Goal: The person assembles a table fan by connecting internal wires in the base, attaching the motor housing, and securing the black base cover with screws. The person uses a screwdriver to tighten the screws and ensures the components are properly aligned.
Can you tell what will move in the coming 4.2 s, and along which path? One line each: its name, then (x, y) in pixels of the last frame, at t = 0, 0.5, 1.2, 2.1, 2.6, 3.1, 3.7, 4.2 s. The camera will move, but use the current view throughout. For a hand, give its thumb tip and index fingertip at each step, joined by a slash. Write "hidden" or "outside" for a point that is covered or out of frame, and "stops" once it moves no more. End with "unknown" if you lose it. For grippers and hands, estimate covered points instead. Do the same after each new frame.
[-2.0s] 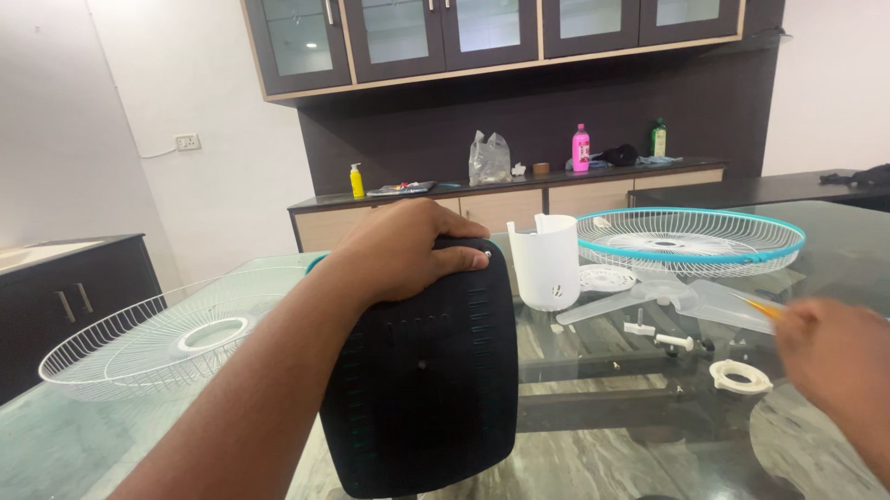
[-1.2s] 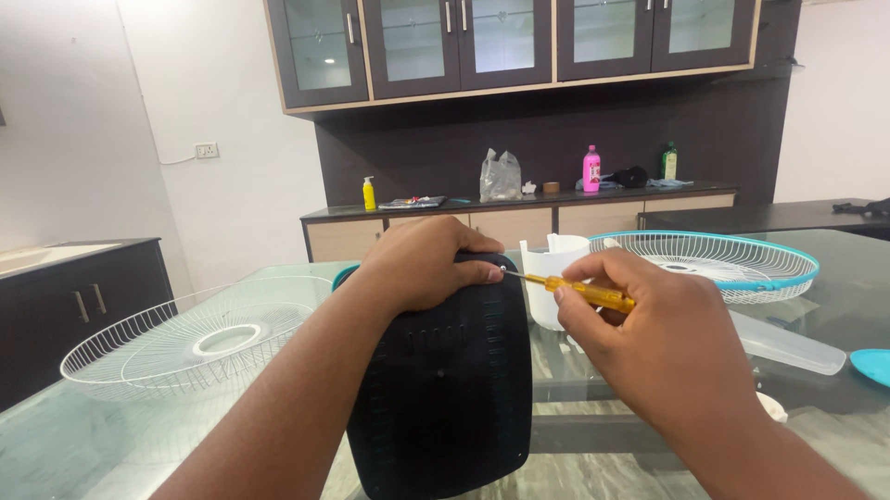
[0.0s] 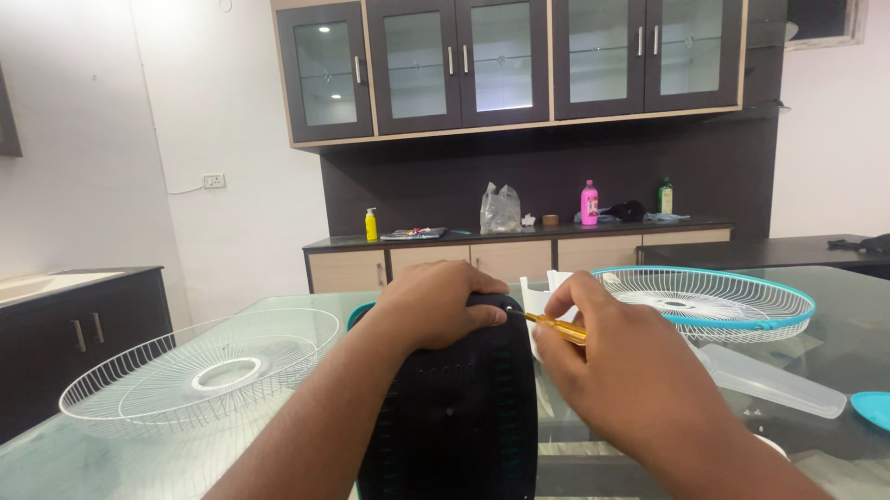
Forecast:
yellow-handled screwdriver: (559, 326) (554, 333) (553, 321) (568, 316) (568, 311) (563, 321) (561, 319) (547, 305)
right hand: (553, 325)/(567, 318) (546, 341)/(573, 327) (541, 320)/(562, 308) (545, 312)/(566, 317) (559, 319)/(577, 308) (546, 324)/(568, 298) (551, 319)/(573, 338) (536, 298)/(574, 323)

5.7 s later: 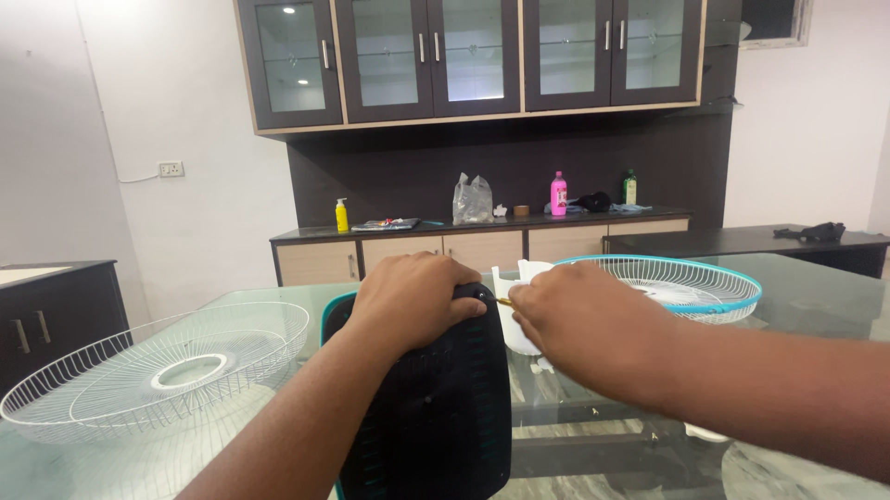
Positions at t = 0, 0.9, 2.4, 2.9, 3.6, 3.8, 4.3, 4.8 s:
yellow-handled screwdriver: (510, 303) (502, 302) (507, 298) (527, 295) (529, 294) (528, 298) (526, 297) (505, 295)
left hand: (481, 313)/(470, 283) (477, 308)/(467, 281) (477, 340)/(470, 286) stops
right hand: (519, 318)/(532, 316) (534, 323)/(528, 306) (517, 304)/(531, 306) (521, 310)/(528, 291) (523, 313)/(525, 292) (523, 318)/(528, 300) stops

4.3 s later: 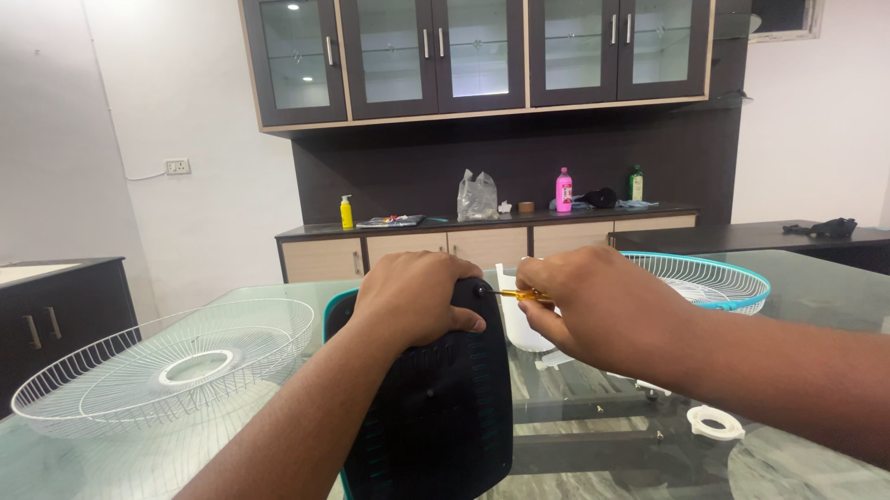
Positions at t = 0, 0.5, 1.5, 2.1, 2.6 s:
yellow-handled screwdriver: (528, 294) (508, 293) (505, 293) (509, 285) (528, 294)
right hand: (524, 314)/(532, 297) (514, 309)/(527, 300) (560, 318)/(509, 288) (514, 278)/(521, 305) (528, 297)/(532, 286)

